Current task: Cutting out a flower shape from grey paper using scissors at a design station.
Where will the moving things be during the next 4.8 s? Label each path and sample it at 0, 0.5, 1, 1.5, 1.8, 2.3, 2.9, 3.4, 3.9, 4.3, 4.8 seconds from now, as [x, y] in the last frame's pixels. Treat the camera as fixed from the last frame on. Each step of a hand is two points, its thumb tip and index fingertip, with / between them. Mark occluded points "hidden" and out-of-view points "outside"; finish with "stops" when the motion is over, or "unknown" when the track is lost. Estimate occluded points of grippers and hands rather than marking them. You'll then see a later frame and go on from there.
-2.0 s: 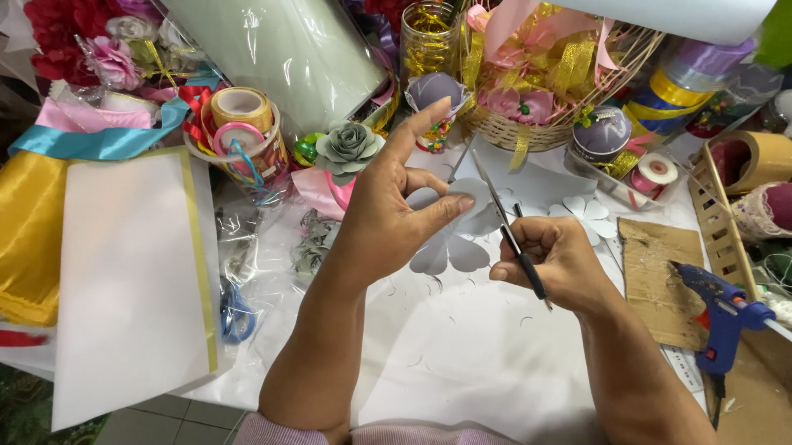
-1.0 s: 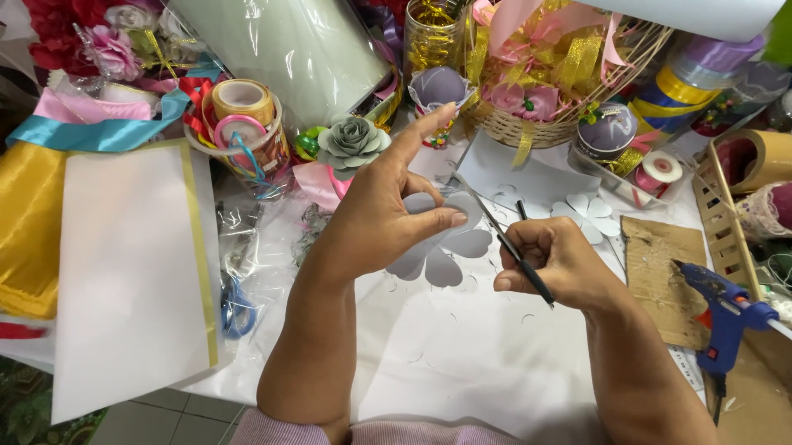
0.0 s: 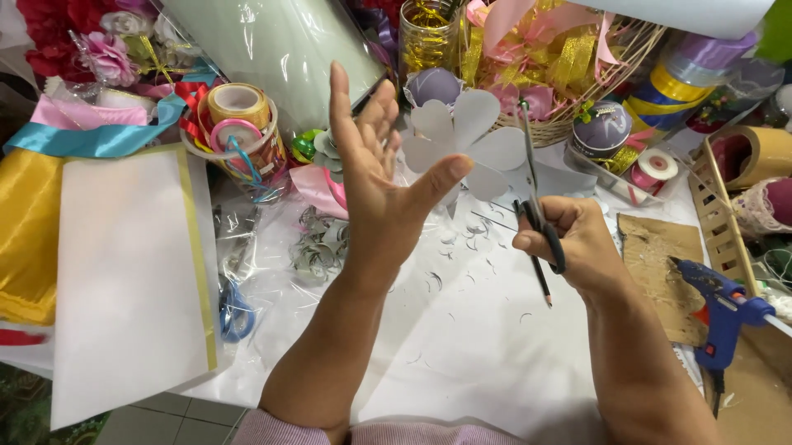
grey paper flower cutout: [462, 148] [453, 151] [460, 155] [462, 155] [458, 153] [451, 148] [449, 147] [457, 175] [502, 206] [511, 210] [514, 211]
black-handled scissors: [535, 198] [525, 203] [527, 205] [531, 205] [529, 204] [522, 205] [518, 207] [534, 199] [551, 235] stops
left hand: [461, 159]/[337, 72] [479, 162]/[397, 108] [486, 166]/[405, 115] [487, 169]/[406, 105] [484, 170]/[408, 96] [479, 166]/[398, 80] [475, 168]/[400, 76] [450, 163]/[445, 158] [483, 200]/[498, 198] [496, 202]/[507, 202] [508, 207]/[518, 208]
right hand: [512, 238]/[529, 242] [500, 248]/[516, 250] [503, 249]/[505, 237] [505, 248]/[513, 243] [506, 251]/[518, 248] [503, 257]/[522, 255] [502, 260]/[524, 256] [523, 250]/[505, 237] [534, 271]/[501, 250] [529, 267]/[513, 244] [522, 261]/[515, 250]

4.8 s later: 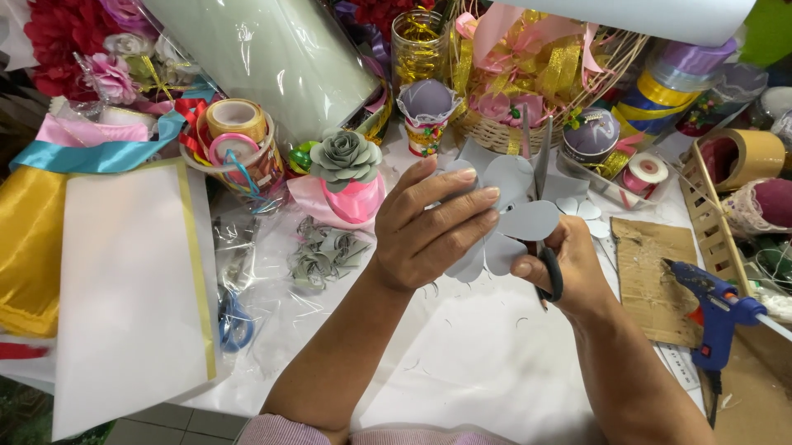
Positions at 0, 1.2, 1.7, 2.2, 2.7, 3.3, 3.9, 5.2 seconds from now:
grey paper flower cutout: [499, 216] [495, 217] [480, 217] [457, 216] [477, 172] [468, 172] [455, 168] [434, 172]
black-handled scissors: [540, 242] [536, 237] [533, 221] [522, 218] [542, 196] [535, 204] [528, 206] [510, 224]
left hand: [493, 213]/[503, 213] [487, 210]/[498, 213] [472, 212]/[481, 208] [455, 200]/[459, 196] [417, 213]/[454, 154] [479, 188]/[474, 169] [472, 179]/[464, 161] [451, 189]/[448, 168]
right hand: [513, 265]/[507, 254] [510, 266]/[505, 251] [508, 267]/[515, 260] [505, 275]/[515, 268] [507, 238]/[520, 243] [499, 248]/[510, 239] [501, 253]/[517, 250] [490, 283]/[507, 269]

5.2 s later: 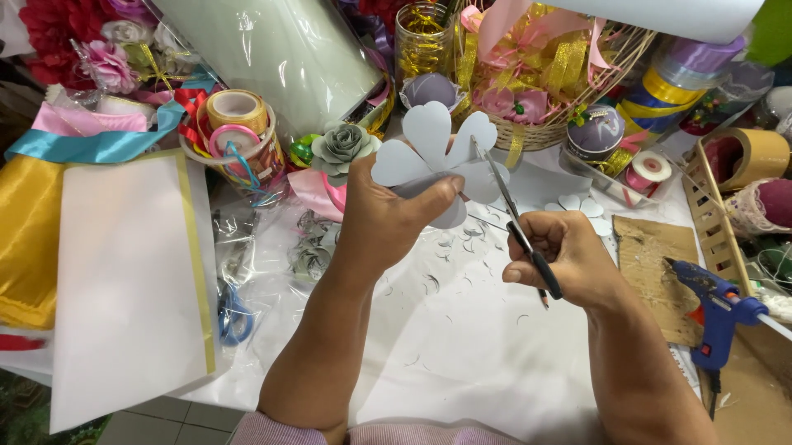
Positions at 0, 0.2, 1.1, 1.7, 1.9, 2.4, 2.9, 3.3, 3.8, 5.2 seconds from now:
grey paper flower cutout: [441, 166] [441, 165] [454, 169] [461, 169] [455, 164] [518, 235] [496, 228] [471, 213] [478, 217] [465, 225]
black-handled scissors: [515, 220] [514, 219] [632, 197] [656, 201] [657, 192] [660, 170] [613, 186] [531, 200] [522, 209] [515, 218]
left hand: [458, 184]/[454, 163] [456, 186]/[453, 158] [477, 189]/[470, 167] [477, 181]/[462, 159] [471, 176]/[460, 152] [515, 223]/[547, 231] [528, 234]/[497, 128] [489, 184]/[449, 106] [496, 189]/[448, 103] [487, 196]/[442, 98]
right hand: [493, 280]/[511, 266] [496, 276]/[514, 267] [527, 216]/[547, 197] [561, 205]/[581, 208] [552, 206]/[574, 206] [558, 212]/[572, 204] [530, 219]/[547, 209] [496, 244]/[514, 237] [495, 256]/[508, 249] [493, 263]/[520, 258]

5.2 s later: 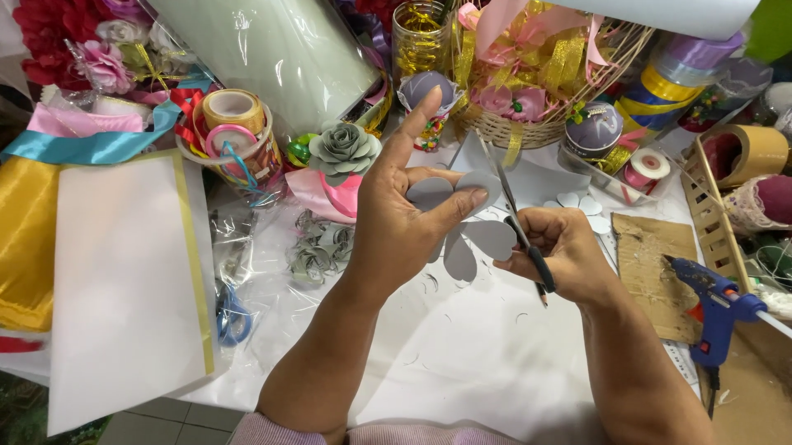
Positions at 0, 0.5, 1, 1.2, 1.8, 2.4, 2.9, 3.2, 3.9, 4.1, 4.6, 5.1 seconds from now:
grey paper flower cutout: [463, 224] [449, 230] [443, 237] [441, 238] [443, 237] [442, 239] [492, 217] [511, 196] [538, 192] [528, 183] [524, 186] [497, 162]
black-handled scissors: [514, 216] [510, 220] [512, 230] [512, 232] [512, 232] [517, 235] [592, 163] [625, 155] [669, 161] [668, 169] [627, 159] [627, 155]
left hand: [485, 194]/[439, 96] [476, 201]/[434, 96] [471, 211]/[436, 104] [467, 213]/[439, 105] [468, 212]/[439, 105] [469, 216]/[441, 107] [494, 188]/[460, 107] [492, 179]/[456, 108] [526, 208]/[545, 174] [457, 148]/[508, 148] [548, 215]/[521, 200] [514, 174]/[498, 181]
right hand: [492, 261]/[518, 256] [497, 267]/[528, 260] [502, 272]/[545, 266] [503, 276]/[539, 270] [502, 275]/[533, 269] [507, 273]/[541, 269] [530, 227]/[533, 202] [542, 202]/[561, 204] [564, 195]/[579, 212] [552, 196]/[573, 196] [535, 193]/[557, 188] [537, 192]/[554, 179]

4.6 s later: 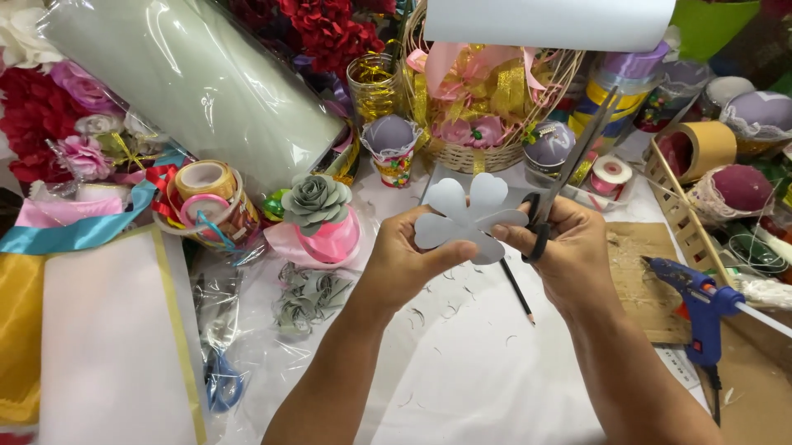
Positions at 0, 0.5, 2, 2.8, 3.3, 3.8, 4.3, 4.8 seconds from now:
grey paper flower cutout: [470, 219] [443, 199] [401, 200] [451, 200] [467, 278] [446, 223] [434, 219] [440, 224]
black-handled scissors: [562, 180] [564, 175] [471, 235] [592, 200] [556, 204] [512, 242] [464, 234] [466, 231]
left hand: [490, 246]/[467, 233] [459, 209]/[448, 216] [429, 214]/[423, 206] [482, 226]/[467, 214] [484, 255]/[471, 208] [426, 205]/[420, 209] [418, 204]/[422, 210] [422, 208]/[427, 212]
right hand: [485, 222]/[506, 215] [490, 220]/[505, 205] [440, 281]/[445, 268] [500, 224]/[512, 216] [501, 251]/[513, 245] [485, 292]/[491, 276] [443, 280]/[466, 262] [444, 274]/[473, 260]

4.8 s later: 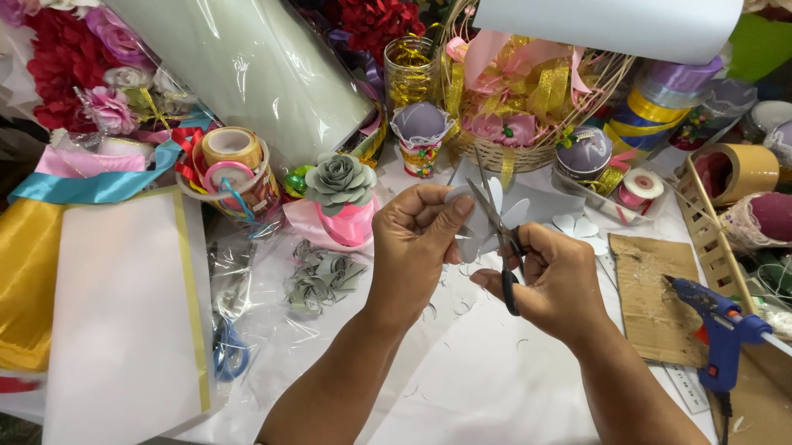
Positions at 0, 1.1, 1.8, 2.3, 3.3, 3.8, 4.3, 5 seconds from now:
grey paper flower cutout: [480, 220] [471, 231] [468, 225] [464, 222] [425, 256] [417, 261] [420, 244] [427, 179]
black-handled scissors: [501, 231] [503, 241] [501, 242] [499, 242] [485, 258] [484, 260] [493, 261] [507, 235]
left hand: [465, 202]/[468, 206] [466, 204]/[466, 208] [463, 202]/[457, 198] [465, 215]/[420, 133] [441, 235]/[412, 138] [440, 245]/[416, 144] [441, 234]/[409, 135] [466, 204]/[467, 213]
right hand: [474, 272]/[504, 262] [479, 286]/[491, 282] [483, 283]/[496, 283] [483, 291]/[502, 287] [476, 306]/[509, 298] [479, 310]/[513, 301] [487, 305]/[515, 298] [482, 287]/[497, 284]

